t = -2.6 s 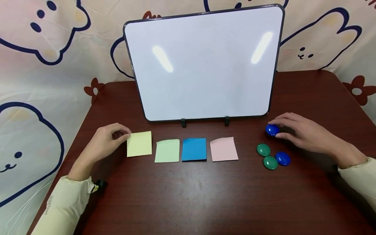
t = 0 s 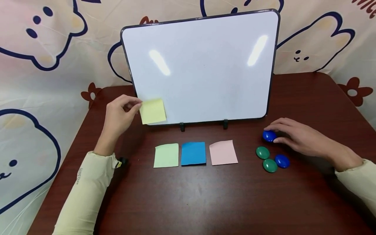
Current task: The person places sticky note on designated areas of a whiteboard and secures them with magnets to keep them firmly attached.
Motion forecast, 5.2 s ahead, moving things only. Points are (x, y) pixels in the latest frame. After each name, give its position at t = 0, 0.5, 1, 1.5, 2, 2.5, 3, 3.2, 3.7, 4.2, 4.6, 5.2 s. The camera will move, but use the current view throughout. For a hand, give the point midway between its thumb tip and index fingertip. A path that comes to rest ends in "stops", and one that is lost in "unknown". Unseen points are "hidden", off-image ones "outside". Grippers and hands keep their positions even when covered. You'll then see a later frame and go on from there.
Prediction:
round blue magnet: (270, 136) (269, 137) (267, 138) (267, 138) (266, 136) (261, 132) (255, 128) (253, 128) (247, 124) (244, 121) (242, 118) (237, 112)
left hand: (137, 103) (142, 99) stops
right hand: (266, 138) (266, 140) (264, 141) (264, 140) (264, 138) (260, 134) (254, 131) (251, 130) (245, 126) (243, 122) (241, 120) (235, 114)

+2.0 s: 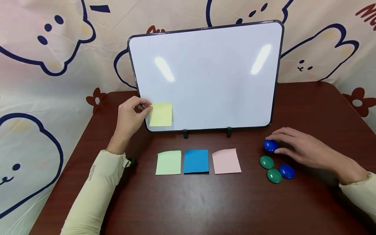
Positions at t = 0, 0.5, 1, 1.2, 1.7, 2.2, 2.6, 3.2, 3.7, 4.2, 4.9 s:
round blue magnet: (270, 146) (266, 141) (259, 137) (257, 136) (251, 133) (248, 129) (246, 127) (241, 121) (235, 122) (230, 120) (221, 119)
right hand: (268, 148) (264, 143) (258, 139) (255, 139) (249, 135) (247, 131) (244, 128) (239, 122) (233, 123) (228, 121) (220, 119)

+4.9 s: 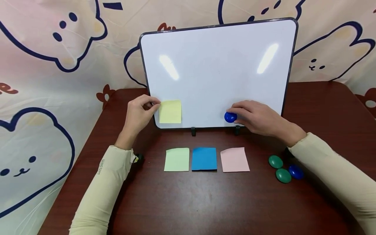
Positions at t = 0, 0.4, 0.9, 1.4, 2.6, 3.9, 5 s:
round blue magnet: (230, 117) (226, 117) (227, 112) (220, 114) (207, 113) (192, 114) (182, 117)
right hand: (229, 118) (224, 117) (225, 113) (219, 115) (205, 114) (189, 115) (179, 117)

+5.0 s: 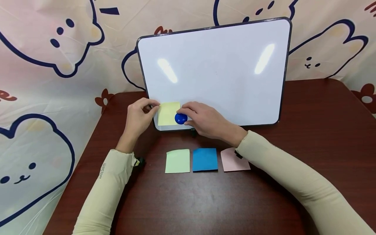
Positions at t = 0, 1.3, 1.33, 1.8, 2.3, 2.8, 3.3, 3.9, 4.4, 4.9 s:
round blue magnet: (181, 118) (170, 116) (170, 116) (170, 111) (168, 108) stops
right hand: (178, 119) (167, 117) (167, 117) (167, 111) (165, 108) (164, 107) (164, 105) (171, 112) (184, 119) (199, 130)

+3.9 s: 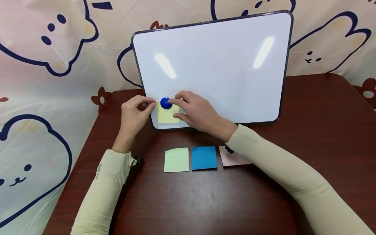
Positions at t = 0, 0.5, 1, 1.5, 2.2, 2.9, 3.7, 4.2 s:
round green magnet: hidden hidden hidden (276, 157) (276, 157) (276, 157) (271, 151) (271, 150)
left hand: (151, 102) (151, 102) (151, 102) (150, 102) (161, 132) (165, 150) (164, 154) (164, 154)
right hand: (168, 110) (182, 118) (198, 128) (220, 136) (249, 139) (264, 152) stops

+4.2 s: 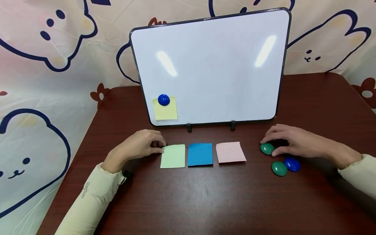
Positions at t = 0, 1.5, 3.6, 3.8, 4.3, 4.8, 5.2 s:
light green sticky note: (173, 156) (167, 157) (175, 130) (175, 129) (181, 123) (182, 122) (183, 121)
round green magnet: (267, 148) (267, 143) (264, 140) (264, 140) (261, 139) (259, 138) (257, 139)
left hand: (161, 151) (161, 145) (161, 122) (162, 120) (163, 118) (166, 116) (168, 112)
right hand: (263, 150) (263, 145) (260, 142) (259, 142) (257, 141) (255, 141) (253, 141)

